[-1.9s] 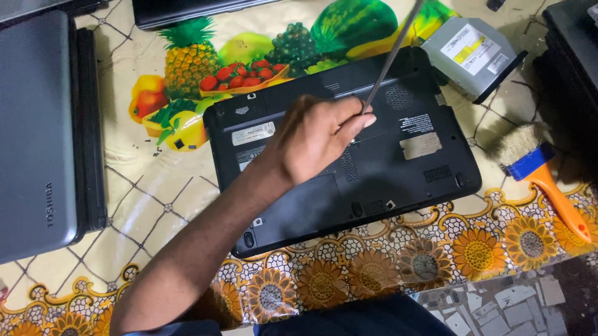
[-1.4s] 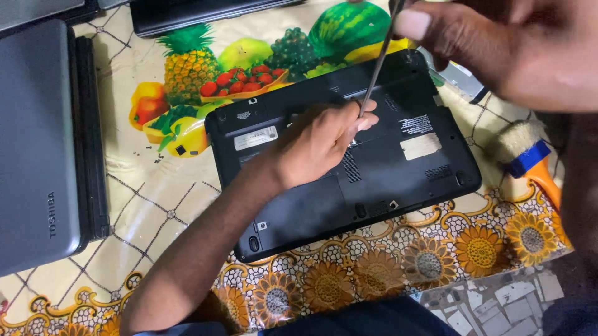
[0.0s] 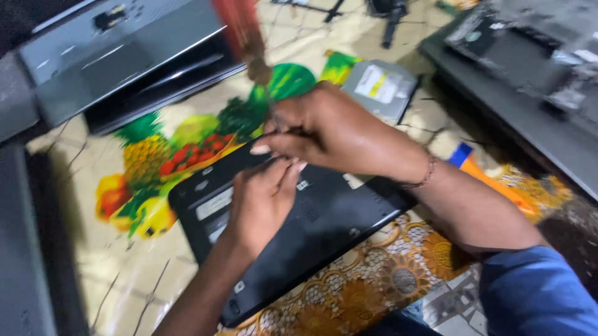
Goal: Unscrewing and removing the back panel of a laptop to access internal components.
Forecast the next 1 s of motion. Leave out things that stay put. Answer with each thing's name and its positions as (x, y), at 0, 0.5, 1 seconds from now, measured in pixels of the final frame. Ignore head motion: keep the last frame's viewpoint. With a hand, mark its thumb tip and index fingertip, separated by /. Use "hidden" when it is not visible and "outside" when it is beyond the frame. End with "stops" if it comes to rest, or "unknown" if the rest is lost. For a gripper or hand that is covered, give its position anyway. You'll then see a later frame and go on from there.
long screwdriver with red handle: (262, 79) (276, 104) hidden
left hand: (298, 166)/(293, 174) (296, 166)/(286, 178) (266, 246)/(262, 204)
right hand: (262, 152)/(283, 145) (266, 138)/(295, 155) unknown

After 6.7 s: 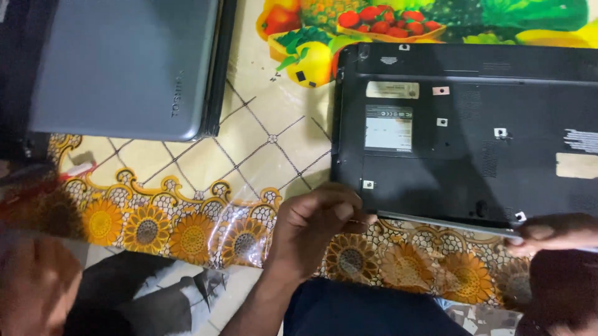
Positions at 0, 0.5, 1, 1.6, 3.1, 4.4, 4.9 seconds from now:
long screwdriver with red handle: hidden (481, 219) (480, 225) (452, 146) (459, 126) (460, 141) (449, 132)
left hand: (351, 217)/(354, 202) (352, 201)/(372, 204) (345, 198)/(363, 202) (337, 204)/(349, 208) (339, 216)/(349, 203) (350, 220)/(361, 200) (346, 218)/(350, 202)

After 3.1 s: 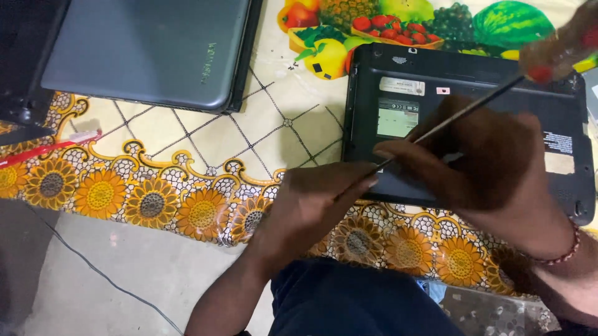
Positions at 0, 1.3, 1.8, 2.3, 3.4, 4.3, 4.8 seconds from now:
long screwdriver with red handle: (491, 96) (493, 106) (484, 99) (496, 146) (486, 117) (509, 156) (481, 231)
left hand: (372, 181)/(378, 172) (378, 190)/(384, 176) (373, 189)/(377, 175) (376, 197)/(382, 174) (281, 89)/(299, 92) (328, 46)/(347, 25) (360, 176)/(361, 176)
right hand: (380, 154)/(421, 144) (393, 159)/(394, 154) (387, 162)/(381, 153) (408, 188)/(396, 175) (398, 176)/(382, 165) (582, 149)/(543, 150) (509, 219)/(503, 221)

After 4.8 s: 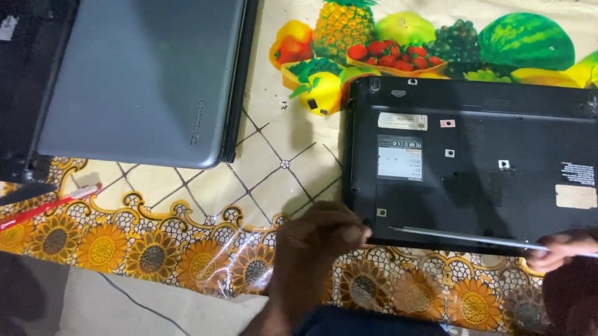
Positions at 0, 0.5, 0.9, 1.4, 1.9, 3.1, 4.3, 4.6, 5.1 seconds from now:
long screwdriver with red handle: (500, 242) (503, 241) (500, 244) (513, 224) (522, 158) outside outside stops
left hand: (360, 232)/(361, 229) (373, 213)/(384, 223) (370, 211)/(379, 225) (378, 213)/(390, 220) (414, 198)/(407, 204) (523, 225)/(506, 232) (471, 219)/(499, 228) (470, 218)/(500, 229) (472, 220)/(493, 232)
right hand: (529, 228)/(523, 231) (574, 211)/(550, 206) (514, 230)/(511, 232) (533, 240)/(541, 243) outside/(582, 114) outside outside outside outside/(585, 229)

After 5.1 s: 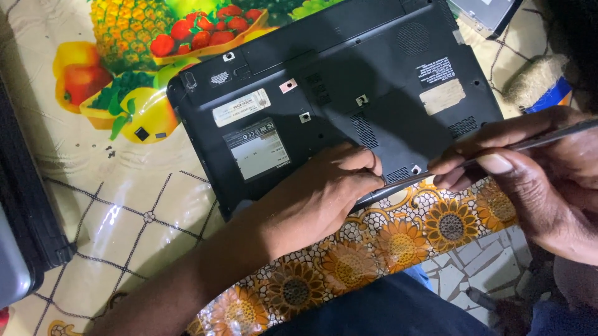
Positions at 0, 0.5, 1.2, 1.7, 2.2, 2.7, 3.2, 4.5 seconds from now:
long screwdriver with red handle: (491, 155) (506, 162) (464, 140) (462, 127) (445, 132) (461, 144) (520, 153) (520, 154)
left hand: (355, 193)/(377, 197) (398, 200)/(402, 184) (386, 188)/(394, 197) (397, 189)/(411, 181) (163, 158)/(186, 121) (86, 156)/(108, 141) (83, 178)/(103, 169) (246, 170)/(263, 168)
right hand: (483, 154)/(443, 166) (459, 177)/(428, 177) (472, 132)/(462, 140) (454, 104)/(439, 124) (449, 131)/(429, 135) (425, 156)/(426, 144) (424, 196)/(432, 189) (413, 199)/(415, 196)

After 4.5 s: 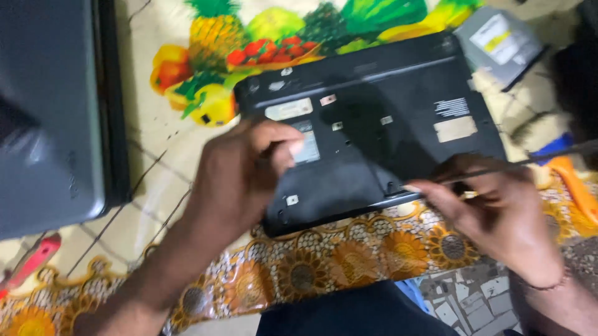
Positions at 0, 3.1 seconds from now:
long screwdriver with red handle: (505, 167) (505, 127)
left hand: (292, 141)/(304, 143) (464, 144)/(462, 147)
right hand: (416, 196)/(419, 195) (559, 121)/(536, 111)

